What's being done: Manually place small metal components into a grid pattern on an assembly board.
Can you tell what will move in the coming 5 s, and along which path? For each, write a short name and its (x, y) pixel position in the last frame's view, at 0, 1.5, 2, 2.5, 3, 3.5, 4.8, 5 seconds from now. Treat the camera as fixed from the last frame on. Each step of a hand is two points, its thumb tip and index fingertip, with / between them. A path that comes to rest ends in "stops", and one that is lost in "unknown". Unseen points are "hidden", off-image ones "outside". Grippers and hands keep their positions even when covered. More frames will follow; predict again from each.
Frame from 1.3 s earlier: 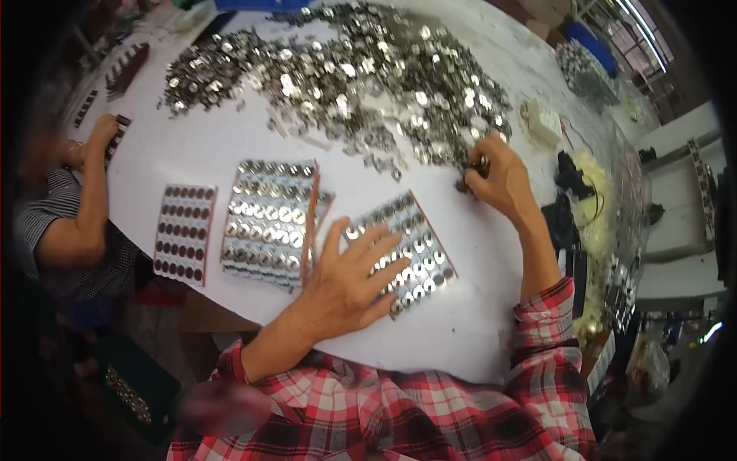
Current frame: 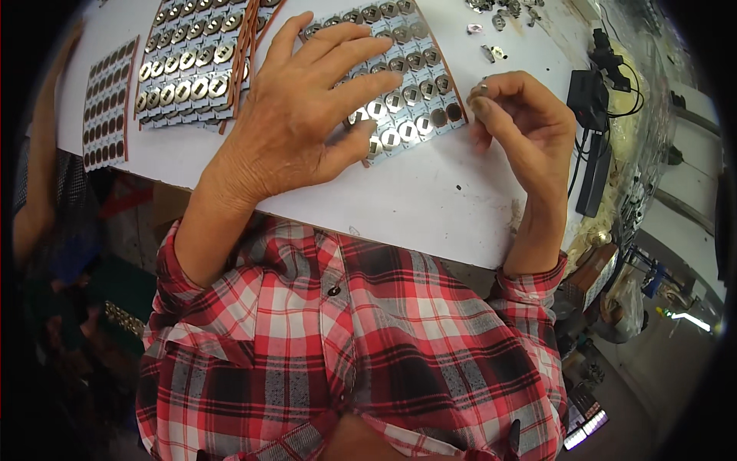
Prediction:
circuit board filled with metal clips: (380, 78) (380, 78) (380, 78) (380, 78) (380, 78) (380, 78) (375, 75) (377, 59)
small silver metal clip: (478, 92) (432, 121) (438, 115) (438, 115) (438, 115) (438, 115) (422, 127) hidden
small silver metal clip: hidden hidden hidden (467, 40) (468, 42) (463, 109) (438, 124) hidden
left hand: (350, 115)/(398, 78) (378, 150)/(417, 114) (374, 147)/(410, 113) (375, 146)/(411, 112) (373, 146)/(408, 112) (370, 144)/(409, 112) (372, 144)/(389, 117) (430, 132)/(400, 57)
right hand: (477, 102)/(474, 95) (453, 120)/(451, 110) (497, 72)/(496, 61) (512, 61)/(510, 58) (474, 52)/(474, 39) (477, 97)/(473, 89) stops

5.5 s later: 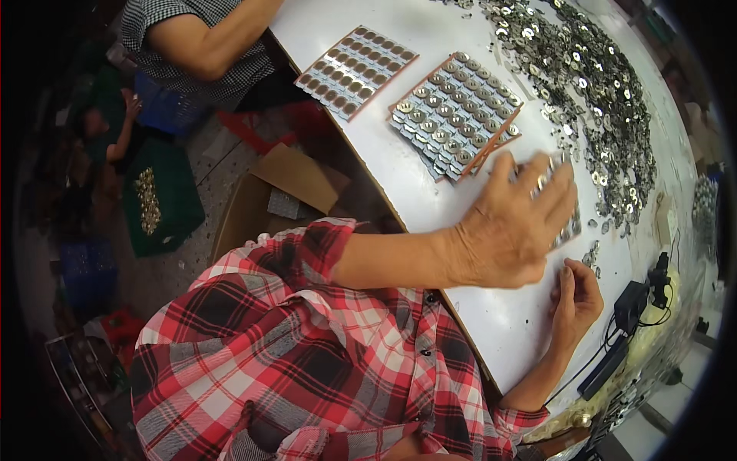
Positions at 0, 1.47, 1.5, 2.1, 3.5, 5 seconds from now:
circuit board filled with metal clips: (541, 205) (424, 109) stops
circuit board with dark round pads: (357, 71) (512, 245) (512, 244) (521, 268) (525, 283) (525, 283)
small silver metal clip: hidden hidden hidden (589, 228) (539, 249) (523, 237)
left hand: (536, 245)/(563, 180) (438, 215)/(451, 189) (453, 230)/(462, 204) (456, 294)/(490, 272) (468, 335)/(507, 308) unknown
right hand: (567, 268)/(565, 262) (594, 244)/(595, 240) (595, 238)/(597, 235) (590, 229)/(588, 230) (544, 255)/(540, 244) (585, 272)/(587, 273)

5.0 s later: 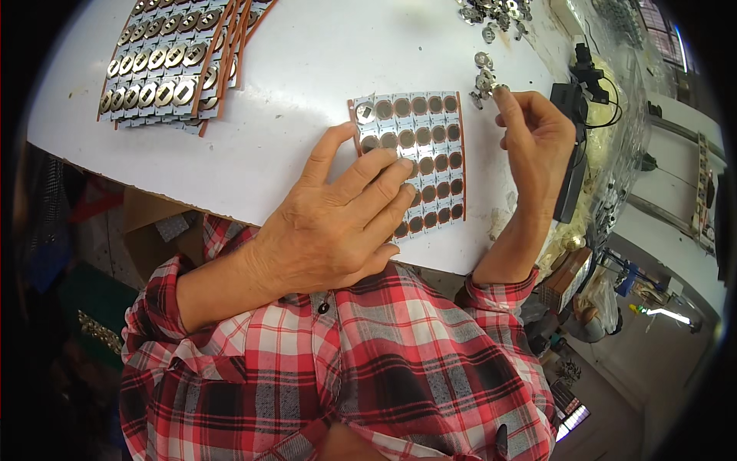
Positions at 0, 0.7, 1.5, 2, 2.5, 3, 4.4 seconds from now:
small silver metal clip: (499, 91) (472, 84) (386, 107) (386, 108) (385, 106) (379, 103) (379, 103)
right hand: (493, 98)/(495, 98) (479, 93)/(482, 77) (407, 108)/(400, 98) (407, 109)/(403, 94) (402, 112)/(396, 99) (486, 82)/(497, 69) (416, 103)/(416, 89)

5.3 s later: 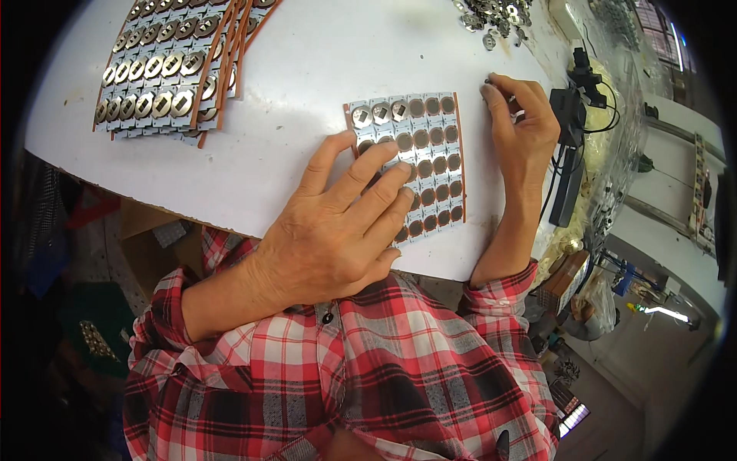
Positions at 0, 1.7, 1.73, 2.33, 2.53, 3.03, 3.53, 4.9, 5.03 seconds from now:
small silver metal clip: (489, 81) (419, 109) (419, 109) (415, 109) (417, 111) (411, 104) stops
small silver metal clip: hidden hidden hidden hidden hidden (504, 94) (512, 85) (439, 101) (431, 103)
right hand: (498, 87)/(497, 75) (431, 112)/(428, 100) (431, 113)/(428, 101) (422, 114)/(416, 104) (428, 113)/(422, 103) (500, 96)/(509, 83) (516, 89)/(522, 76) (445, 107)/(442, 93) (443, 107)/(438, 91)

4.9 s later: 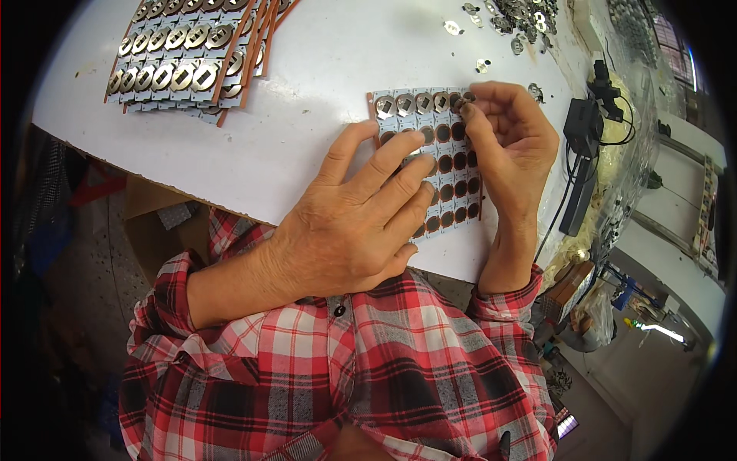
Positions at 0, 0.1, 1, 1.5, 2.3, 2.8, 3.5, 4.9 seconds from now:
small silver metal clip: hidden hidden (499, 90) (491, 101) (472, 99) (471, 99) (466, 91) (466, 91)
small silver metal clip: (453, 27) (453, 27) (453, 27) (453, 27) (453, 27) (453, 27) (452, 23) (392, 137)
right hand: (469, 106)/(467, 92) (467, 106)/(463, 90) (502, 88)/(497, 77) (502, 92)/(486, 83) (481, 103)/(480, 84) (476, 100)/(474, 86) (457, 23)/(457, 14) (407, 134)/(406, 112)

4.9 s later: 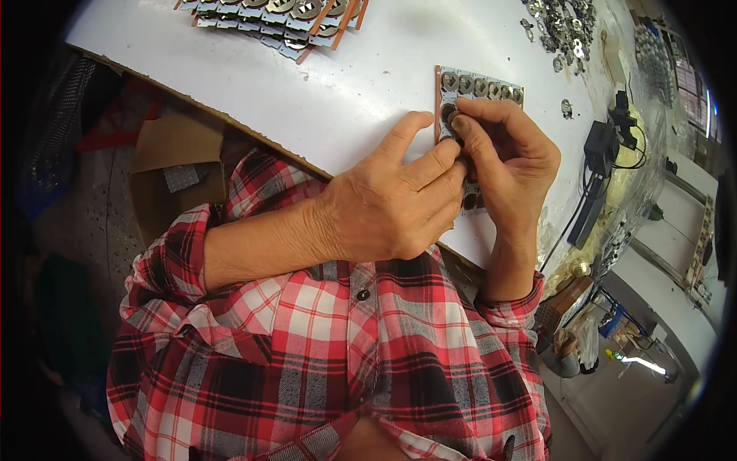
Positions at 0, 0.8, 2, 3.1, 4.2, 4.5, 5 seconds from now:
small silver metal clip: hidden hidden (469, 114) (456, 112) stops
right hand: (460, 119)/(462, 99) (512, 109)/(518, 86) (473, 115)/(478, 100) (464, 120)/(463, 106) (578, 130)/(578, 112) (564, 128)/(566, 124) (561, 125)/(558, 125)

